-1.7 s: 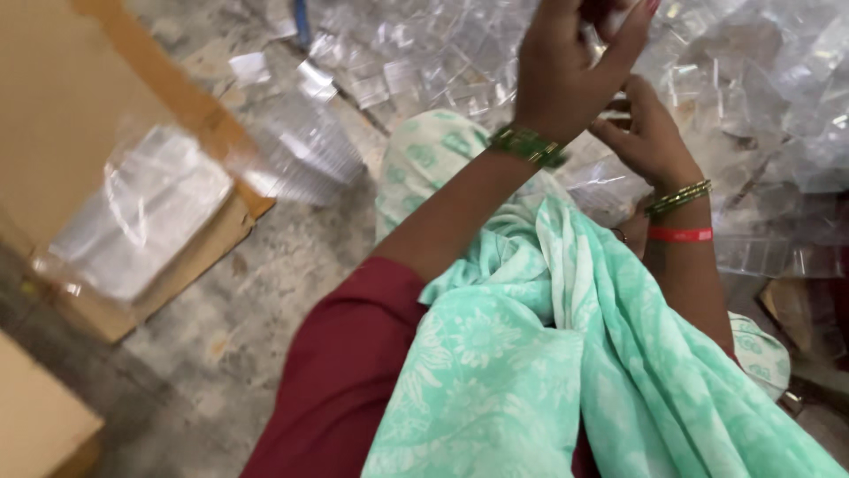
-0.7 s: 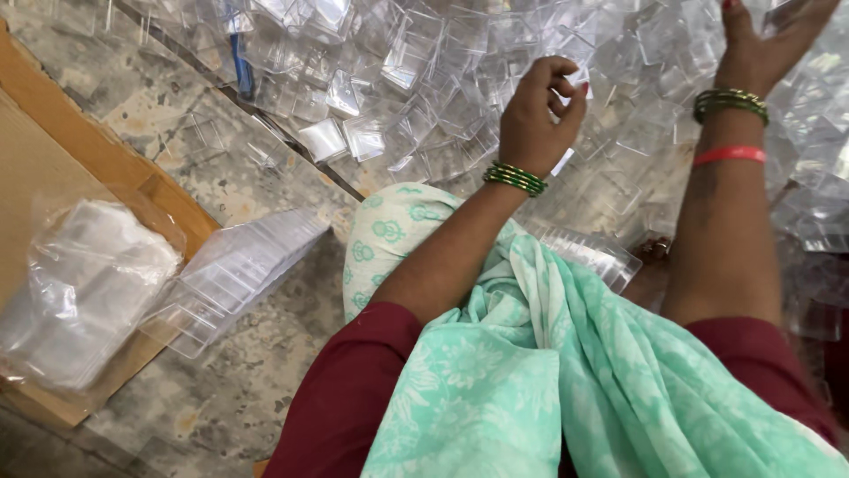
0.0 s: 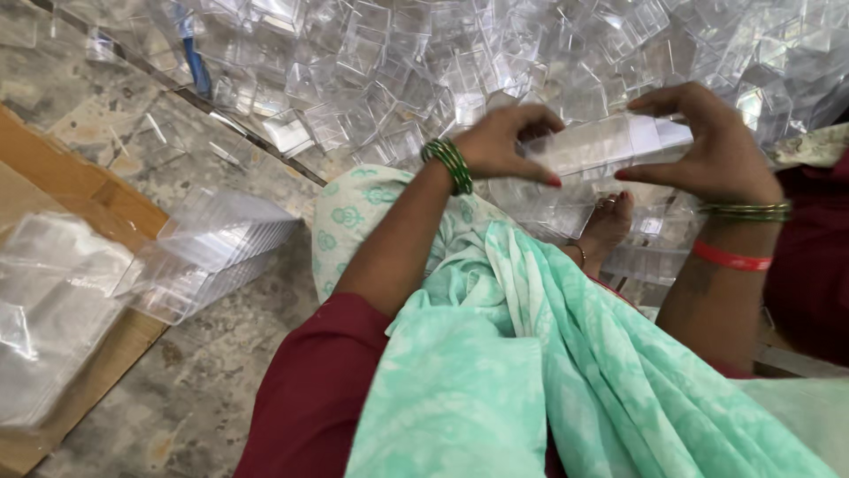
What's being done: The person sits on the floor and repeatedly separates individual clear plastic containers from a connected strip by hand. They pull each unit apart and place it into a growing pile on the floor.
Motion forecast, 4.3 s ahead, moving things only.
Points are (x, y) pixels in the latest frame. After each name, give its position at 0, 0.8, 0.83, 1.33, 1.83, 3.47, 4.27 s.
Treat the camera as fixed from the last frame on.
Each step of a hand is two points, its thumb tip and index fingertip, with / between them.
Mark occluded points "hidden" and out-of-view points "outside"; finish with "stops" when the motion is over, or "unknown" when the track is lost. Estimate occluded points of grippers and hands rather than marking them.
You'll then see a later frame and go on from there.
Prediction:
strip of clear plastic containers: (604, 146) (467, 61) (467, 62) (470, 75) (473, 71) hidden (478, 147)
left hand: (554, 185)/(560, 124) (487, 45)/outside (486, 44)/(435, 1) (476, 34)/(453, 14) (486, 32)/(464, 23) unknown
right hand: (619, 173)/(638, 108) (559, 89)/(579, 60) (561, 85)/(583, 62) (529, 163)/(539, 111) (528, 137)/(557, 131) (550, 130)/(601, 86) (509, 298)/(504, 254)

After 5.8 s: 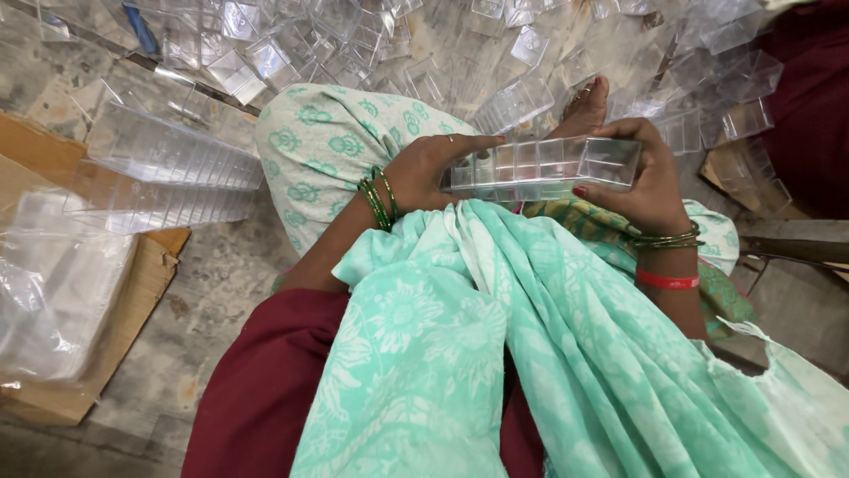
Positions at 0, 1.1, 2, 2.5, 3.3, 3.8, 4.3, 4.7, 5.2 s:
strip of clear plastic containers: (541, 169) (526, 156) (487, 122) (494, 111) (453, 104) stops
small clear plastic container: (610, 162) (640, 133) (652, 89) (558, 97) hidden hidden hidden hidden hidden
left hand: (475, 209)/(502, 135) (473, 201)/(488, 124) (500, 154)/(491, 83) (494, 147)/(484, 73) (485, 107)/(461, 42) stops
right hand: (580, 193)/(605, 137) (605, 169)/(638, 106) (618, 111)/(673, 47) (554, 123)/(547, 70) (560, 99)/(531, 71) (566, 99)/(582, 35) (558, 97)/(573, 54) (539, 105)/(559, 64) (553, 103)/(575, 63)

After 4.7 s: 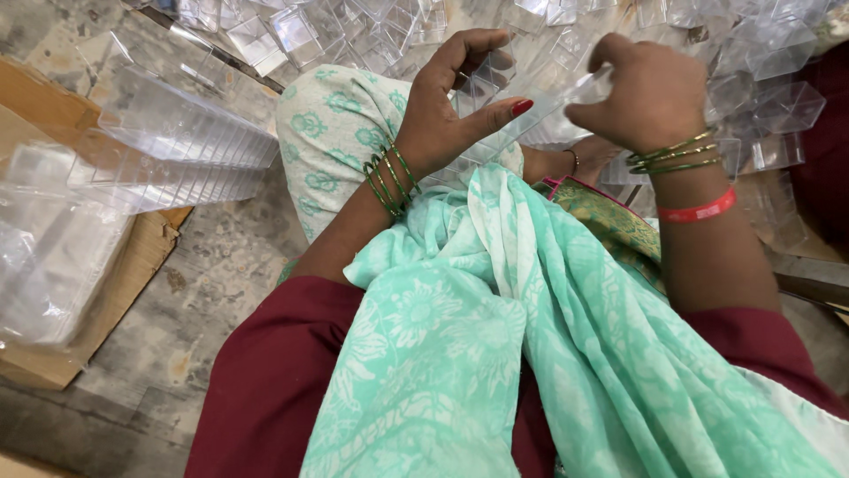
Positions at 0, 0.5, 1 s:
right hand: (570, 112)/(598, 71) (585, 110)/(614, 72) (593, 107)/(623, 69)

